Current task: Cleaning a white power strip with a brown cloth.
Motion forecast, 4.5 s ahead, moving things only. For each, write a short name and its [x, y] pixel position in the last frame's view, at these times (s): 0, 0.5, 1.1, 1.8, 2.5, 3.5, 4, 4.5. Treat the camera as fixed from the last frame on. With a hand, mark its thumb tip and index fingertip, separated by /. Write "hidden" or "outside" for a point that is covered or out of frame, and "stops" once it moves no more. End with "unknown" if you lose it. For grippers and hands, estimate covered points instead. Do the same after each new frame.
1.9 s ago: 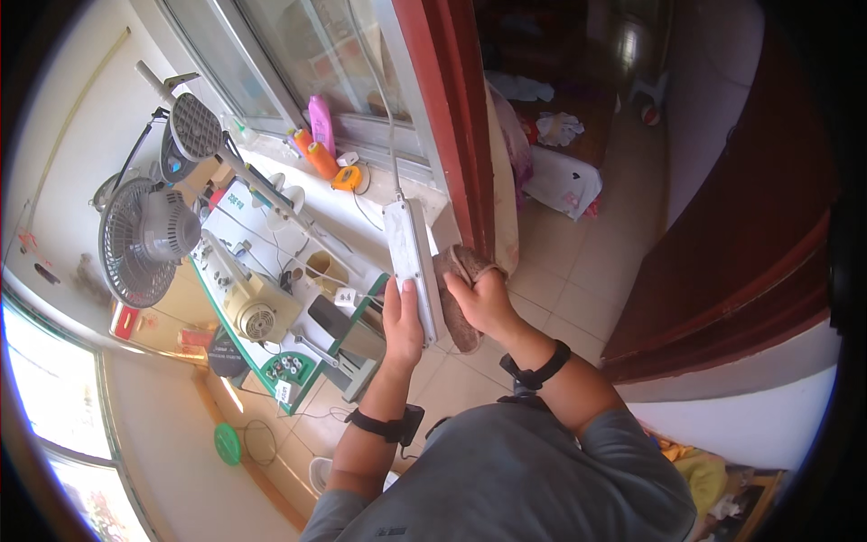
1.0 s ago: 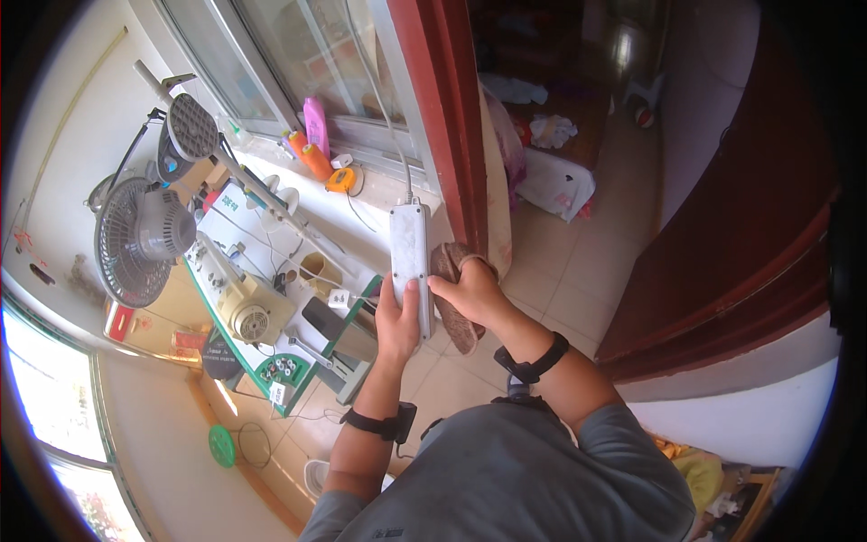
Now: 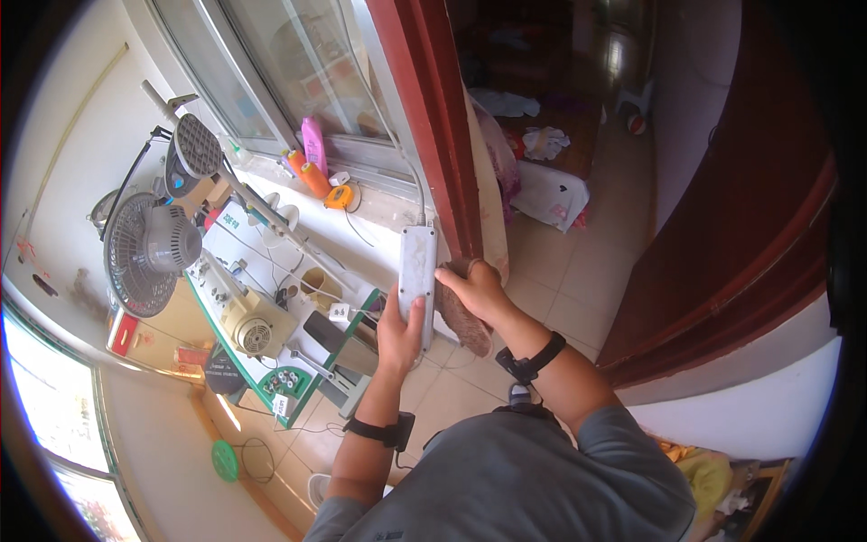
brown cloth: [461, 305] [466, 307] [461, 302] [453, 287] [451, 280] [455, 269] [447, 280] [447, 274]
left hand: [418, 298]/[403, 282] [426, 302]/[410, 286] [415, 298]/[410, 292] [412, 292]/[418, 289] [400, 280]/[420, 277] [408, 281]/[430, 284] [406, 281]/[427, 282] [401, 276]/[423, 273]
right hand: [440, 271]/[443, 277] [445, 274]/[449, 279] [442, 305]/[448, 290] [438, 294]/[443, 283] [437, 303]/[437, 282] [432, 282]/[439, 261] [426, 282]/[437, 267] [426, 290]/[432, 274]

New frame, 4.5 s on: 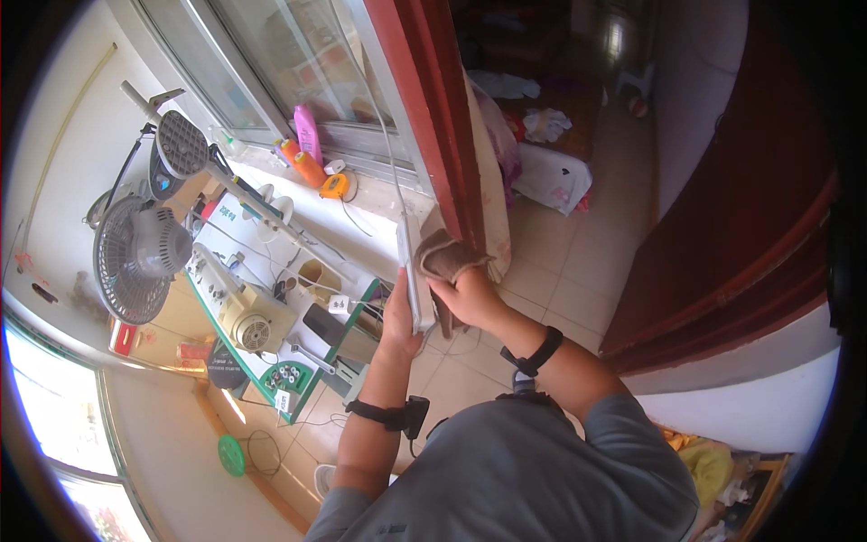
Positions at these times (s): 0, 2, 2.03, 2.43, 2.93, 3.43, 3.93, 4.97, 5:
white power strip: [415, 274] [412, 269] [412, 269] [413, 273] [407, 274] [407, 276] [407, 276] [400, 261] [402, 260]
brown cloth: [448, 267] [449, 303] [449, 303] [450, 302] [448, 301] [448, 302] [449, 303] [446, 290] [445, 286]
right hand: [427, 284]/[433, 267] [432, 304]/[432, 283] [432, 303]/[432, 282] [431, 309]/[431, 282] [431, 309]/[431, 278] [435, 310]/[430, 278] [435, 312]/[430, 276] [435, 308]/[427, 288] [434, 301]/[427, 281]

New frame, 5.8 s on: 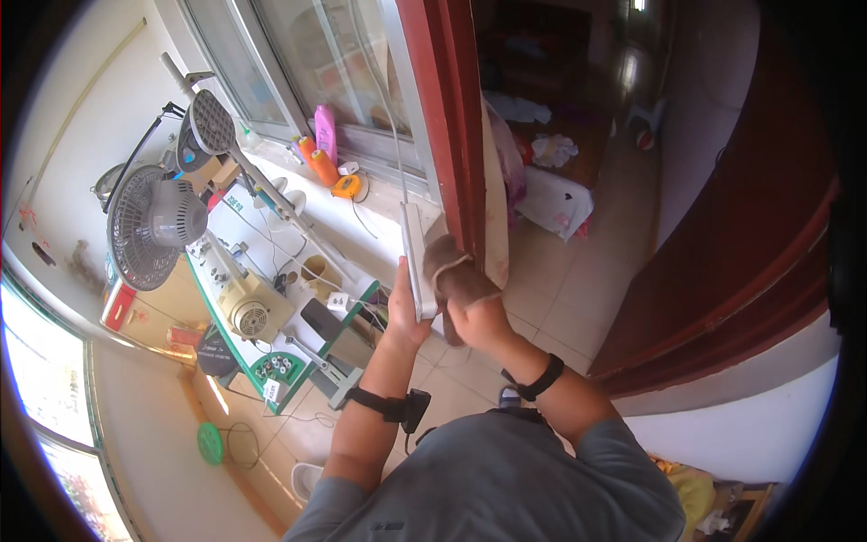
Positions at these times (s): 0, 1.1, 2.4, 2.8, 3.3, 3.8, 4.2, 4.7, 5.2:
white power strip: [419, 262] [434, 256] [438, 233] [404, 238] [412, 241] [414, 241] [406, 209] [403, 214] [409, 222]
brown cloth: [455, 278] [468, 310] [494, 252] [461, 253] [458, 230] [460, 213] [453, 244] [465, 233] [455, 226]
left hand: [405, 257]/[438, 254] [413, 265]/[422, 263] [419, 270]/[389, 247] [427, 248]/[395, 216] [433, 249]/[409, 217] [436, 246]/[415, 211] [420, 225]/[395, 192] [427, 224]/[395, 194] [436, 237]/[404, 199]
right hand: [451, 297]/[443, 275] [472, 270]/[461, 266] [461, 260]/[477, 238] [443, 266]/[446, 241] [449, 246]/[449, 238] [449, 229]/[461, 234] [447, 239]/[442, 224] [467, 210]/[460, 188] [435, 246]/[459, 251]

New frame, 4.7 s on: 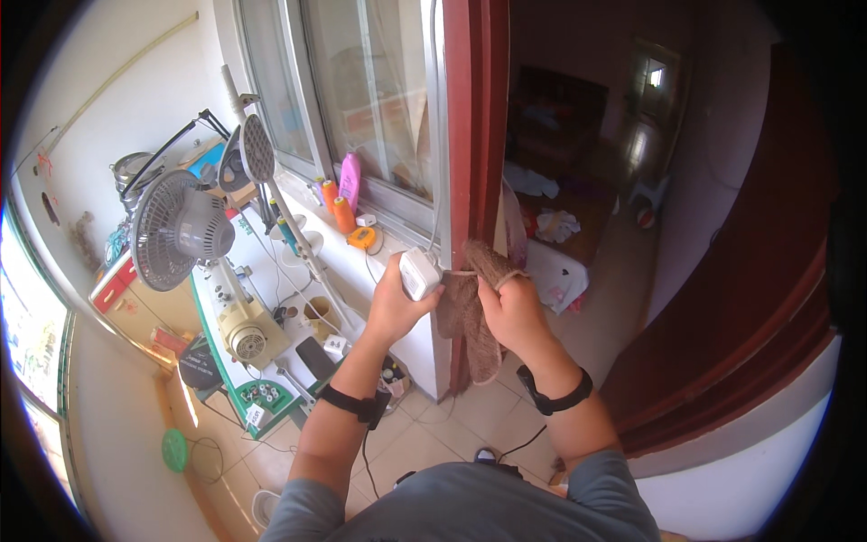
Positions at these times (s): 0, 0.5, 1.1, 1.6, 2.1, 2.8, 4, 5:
white power strip: [419, 275] [422, 283] [422, 300] [425, 301] [417, 297] [420, 316] [437, 282] [445, 281]
brown cloth: [474, 301] [468, 294] [477, 282] [476, 290] [471, 328] [478, 298] stops
left hand: [440, 288]/[414, 256] [445, 300]/[421, 262] [447, 309]/[434, 273] [448, 308]/[430, 274] [439, 313]/[414, 277] [449, 320]/[439, 287] [455, 298]/[430, 267] [467, 293]/[438, 271]
right hand: [479, 281]/[475, 260] [449, 310]/[467, 316] [459, 299]/[472, 299] [457, 304]/[458, 292] [462, 332]/[460, 311] [454, 318]/[453, 297] [450, 297]/[468, 253] [466, 287]/[474, 257]

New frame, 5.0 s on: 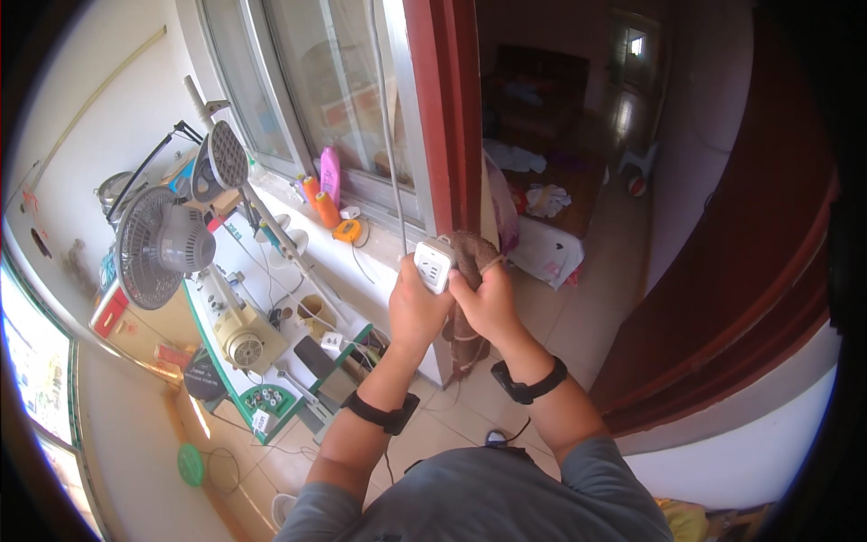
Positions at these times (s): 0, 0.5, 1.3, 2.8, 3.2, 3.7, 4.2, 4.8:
white power strip: [431, 268] [431, 272] [426, 276] [391, 293] [400, 294] [405, 309] stops
brown cloth: [470, 278] [471, 281] [471, 288] [461, 304] [448, 293] [446, 299] [445, 306] [445, 308]
left hand: [455, 278]/[423, 259] [457, 279]/[423, 259] [445, 288]/[419, 264] [420, 303]/[384, 279] [428, 306]/[394, 278] [426, 327]/[413, 289] [429, 340]/[426, 296] [430, 338]/[428, 294]
right hand: [452, 273]/[458, 241] [454, 273]/[459, 243] [454, 275]/[455, 253] [466, 276]/[459, 255] [433, 302]/[434, 259] unknown

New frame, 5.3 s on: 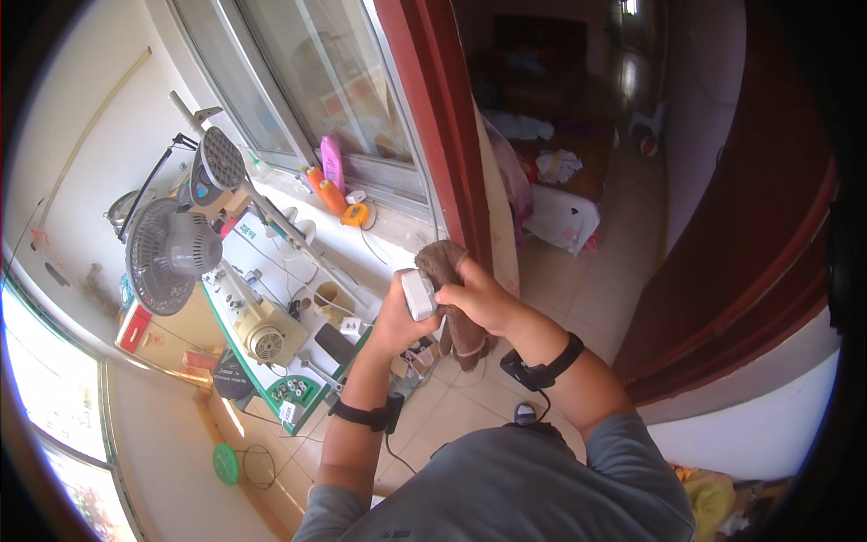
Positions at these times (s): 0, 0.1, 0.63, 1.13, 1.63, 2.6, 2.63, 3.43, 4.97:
white power strip: [420, 295] [420, 296] [423, 290] [432, 285] [445, 297] [424, 296] [425, 296] [418, 292] [434, 296]
brown cloth: [451, 285] [453, 286] [455, 270] [470, 279] [472, 293] [467, 302] [467, 302] [470, 294] [492, 287]
left hand: [439, 312]/[421, 276] [442, 313]/[422, 276] [447, 306]/[432, 262] [455, 304]/[437, 259] [458, 314]/[440, 272] [442, 300]/[427, 275] [443, 300]/[428, 274] [438, 299]/[409, 265] [453, 308]/[431, 269]
right hand: [439, 295]/[425, 256] [438, 294]/[426, 257] [433, 293]/[429, 266] [447, 293]/[445, 276] [463, 262]/[448, 256] [452, 285]/[444, 274] [453, 281]/[444, 271] [484, 256]/[459, 255] [508, 251]/[483, 250]

